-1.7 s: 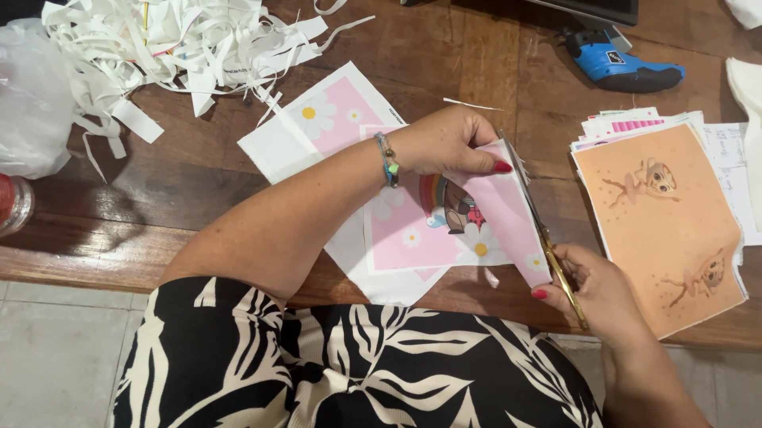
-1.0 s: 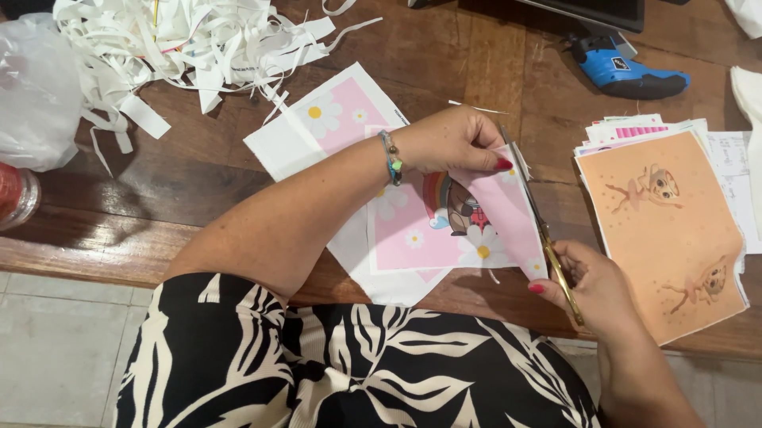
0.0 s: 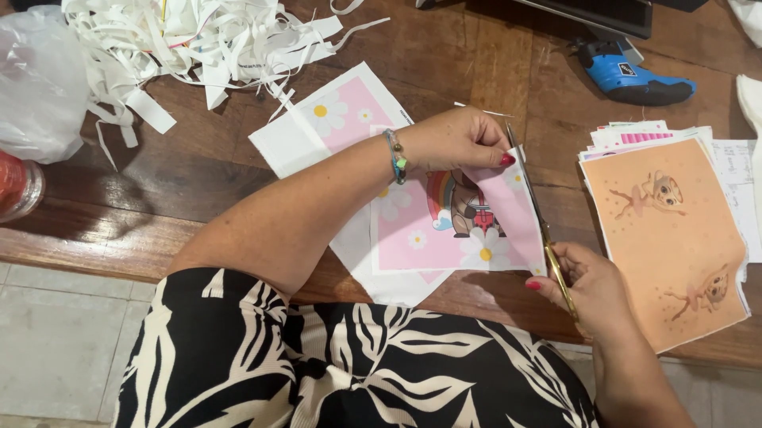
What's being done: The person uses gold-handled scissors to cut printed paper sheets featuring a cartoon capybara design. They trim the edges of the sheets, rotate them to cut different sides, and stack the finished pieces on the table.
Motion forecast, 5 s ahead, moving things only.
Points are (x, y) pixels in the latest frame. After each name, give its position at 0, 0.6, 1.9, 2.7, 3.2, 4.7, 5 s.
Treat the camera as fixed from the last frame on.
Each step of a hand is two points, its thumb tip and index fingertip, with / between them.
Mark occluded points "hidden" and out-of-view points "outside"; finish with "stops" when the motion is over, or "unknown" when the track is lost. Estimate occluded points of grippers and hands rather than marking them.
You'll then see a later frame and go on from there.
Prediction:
gold-handled scissors: (545, 238) (542, 233) (538, 223) (536, 217) (578, 213) (615, 225) (632, 224)
pink capybara print sheet: (458, 216) (459, 217) (456, 217) (452, 214) (460, 222) (455, 174) (451, 192)
thin white trimmed strip: hidden hidden hidden (520, 236) (505, 202) hidden hidden
left hand: (514, 160)/(509, 172) (514, 164)/(506, 179) (512, 168)/(485, 179) (510, 171)/(470, 162) (522, 181)/(499, 192) (485, 289)/(525, 247) (520, 257)/(515, 258)
right hand: (530, 284)/(542, 251) (524, 279)/(538, 251) (523, 272)/(538, 256) (529, 269)/(533, 253) (570, 259)/(556, 247) (596, 239)/(592, 242) (615, 237)/(604, 239)

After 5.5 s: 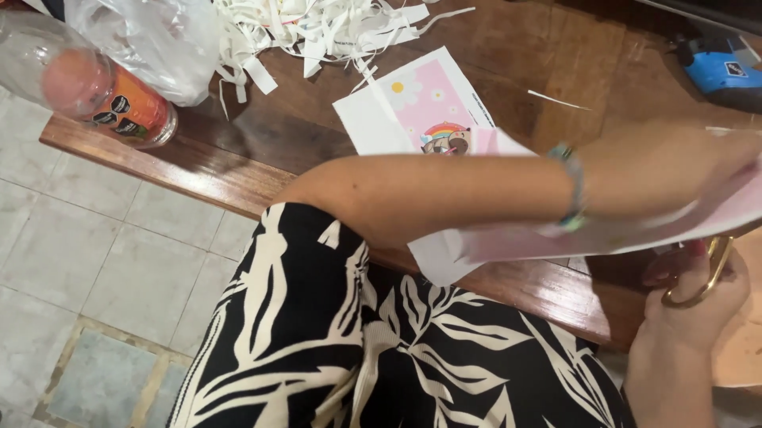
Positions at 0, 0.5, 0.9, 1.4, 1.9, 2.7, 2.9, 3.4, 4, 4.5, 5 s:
gold-handled scissors: (705, 271) (740, 255) (755, 235) (659, 381) (643, 356) (646, 345) (645, 348) (648, 343) (649, 338) (653, 328) (654, 327)
pink capybara print sheet: (571, 232) (531, 152) (517, 142) (532, 151) (540, 171) (536, 175) stops
left hand: (744, 155)/(723, 186) (503, 87)/(484, 56) (519, 218)/(529, 199) (549, 211)/(556, 219) (559, 236)/(557, 247) (535, 292)/(571, 270) (533, 301)/(563, 271) (528, 314)/(564, 267) (527, 315)/(563, 268) (529, 305)/(563, 270) (526, 312)/(561, 269)
right hand: (700, 232)/(685, 259) (719, 245)/(707, 250) (713, 242)/(701, 252) outside (631, 393)/(625, 390) (632, 385)/(626, 377) (630, 376)/(626, 376) (625, 370)/(628, 377) (625, 367)/(640, 393) (630, 364)/(635, 372) (636, 361)/(636, 370)

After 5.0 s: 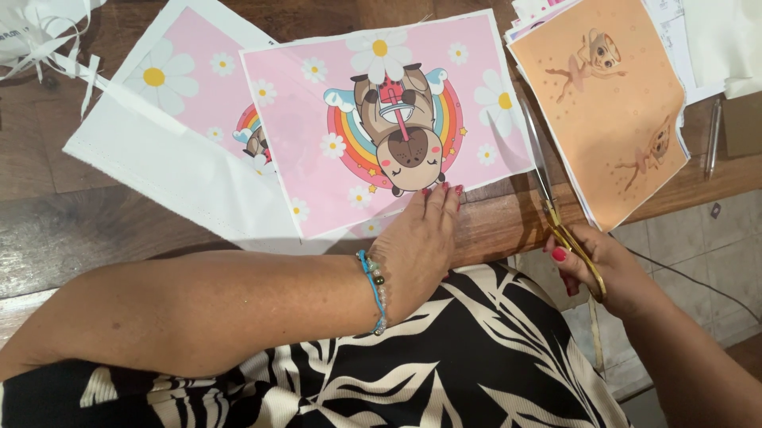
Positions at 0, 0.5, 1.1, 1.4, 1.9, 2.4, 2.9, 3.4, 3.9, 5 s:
gold-handled scissors: (552, 214) (551, 216) (550, 208) (548, 201) (548, 200) (545, 202) (546, 201) (502, 147) (440, 130) (449, 112)
pink capybara print sheet: (393, 122) (393, 124) (395, 121) (395, 122) (396, 123) (391, 114) (405, 119) (354, 138) (329, 166) (344, 144)
left hand: (449, 266)/(461, 206) (449, 259)/(463, 206) (446, 255)/(463, 206) (449, 258)/(463, 208) (448, 254)/(464, 207) (473, 229)/(462, 161) (503, 29)/(476, 25) outside (289, 94)/(296, 106) (301, 83)/(301, 78)
right hand: (550, 253)/(551, 258) (547, 255)/(559, 268) (541, 249)/(560, 262) (537, 241)/(555, 254) (536, 240)/(545, 247) (537, 237)/(554, 254) (550, 230)/(574, 274) (511, 174)/(504, 190) (481, 172)/(463, 160) (482, 157)/(464, 143)

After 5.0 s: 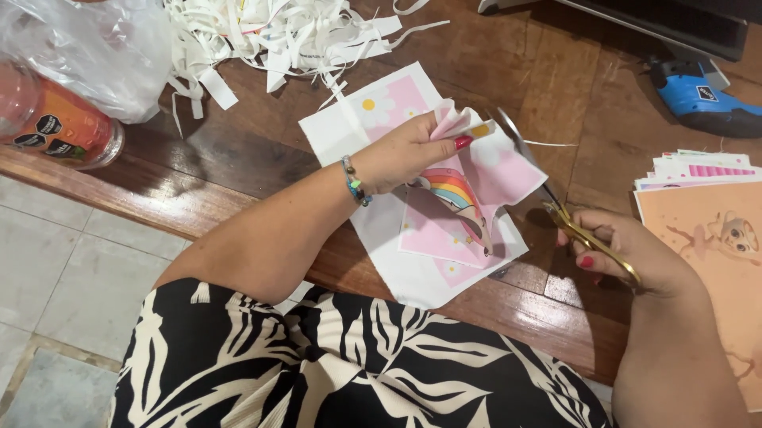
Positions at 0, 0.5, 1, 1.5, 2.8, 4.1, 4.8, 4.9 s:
gold-handled scissors: (560, 214) (549, 217) (561, 212) (553, 215) (558, 221) (549, 206) stops
left hand: (460, 143)/(461, 141) (473, 145)/(462, 161) (468, 146)/(460, 164) (476, 139)/(439, 167) (477, 150)/(461, 193) (468, 139)/(477, 148) (463, 136)/(467, 148) (462, 138)/(471, 150)
right hand: (575, 261)/(563, 246) (562, 274)/(555, 247) (572, 276)/(560, 229) (570, 279)/(562, 221) (571, 282)/(559, 224) (555, 269)/(557, 229) (544, 263)/(548, 228) (544, 263)/(548, 227)

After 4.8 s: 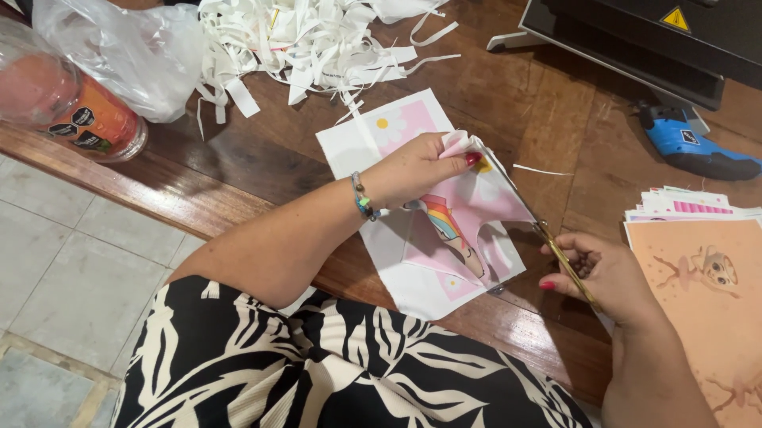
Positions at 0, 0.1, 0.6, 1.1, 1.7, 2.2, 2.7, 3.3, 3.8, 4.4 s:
gold-handled scissors: (543, 229) (541, 230) (535, 227) stops
pink capybara print sheet: (462, 216) (461, 217) (459, 220) (458, 222) (461, 223) (456, 221) (450, 220) stops
left hand: (471, 159)/(474, 170) (470, 160)/(477, 172) (476, 165)/(486, 175) (477, 172)/(477, 184) (482, 175)/(459, 185) (483, 169)/(462, 185) (474, 174)/(477, 182) (478, 164)/(478, 176) (476, 160)/(464, 176) (473, 152)/(479, 169)
right hand: (539, 284)/(544, 252) (539, 285)/(544, 251) (530, 280)/(536, 247) (526, 279)/(531, 245) (524, 280)/(529, 245) (526, 280)/(534, 252) (523, 283)/(528, 248) (522, 280)/(531, 254) stops

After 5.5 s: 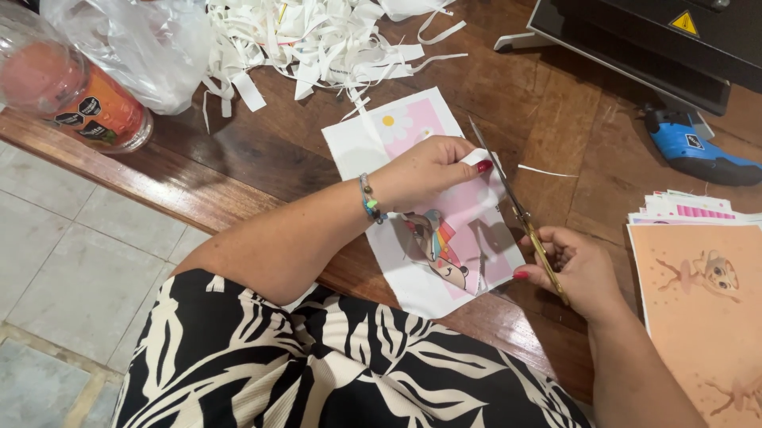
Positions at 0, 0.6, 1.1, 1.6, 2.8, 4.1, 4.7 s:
gold-handled scissors: (527, 224) (526, 223) (527, 221) (526, 221) (520, 221) (559, 206) (579, 199)
pink capybara print sheet: (452, 222) (446, 219) (446, 218) (447, 220) (445, 228) (435, 227) (435, 227)
thin white trimmed strip: hidden (486, 244) (484, 243) (485, 242) (484, 231) (473, 163) (370, 122)
left hand: (486, 166)/(488, 177) (480, 153)/(486, 168) (476, 144)/(480, 161) (478, 150)/(476, 171) (483, 164)/(476, 181) (469, 132)/(461, 132) (331, 32)/(319, 48)
right hand: (513, 274)/(521, 240) (517, 276)/(525, 235) (517, 273)/(525, 240) (511, 271)/(521, 237) (510, 269)/(516, 235) (541, 240)/(547, 228) (554, 235)/(569, 221)

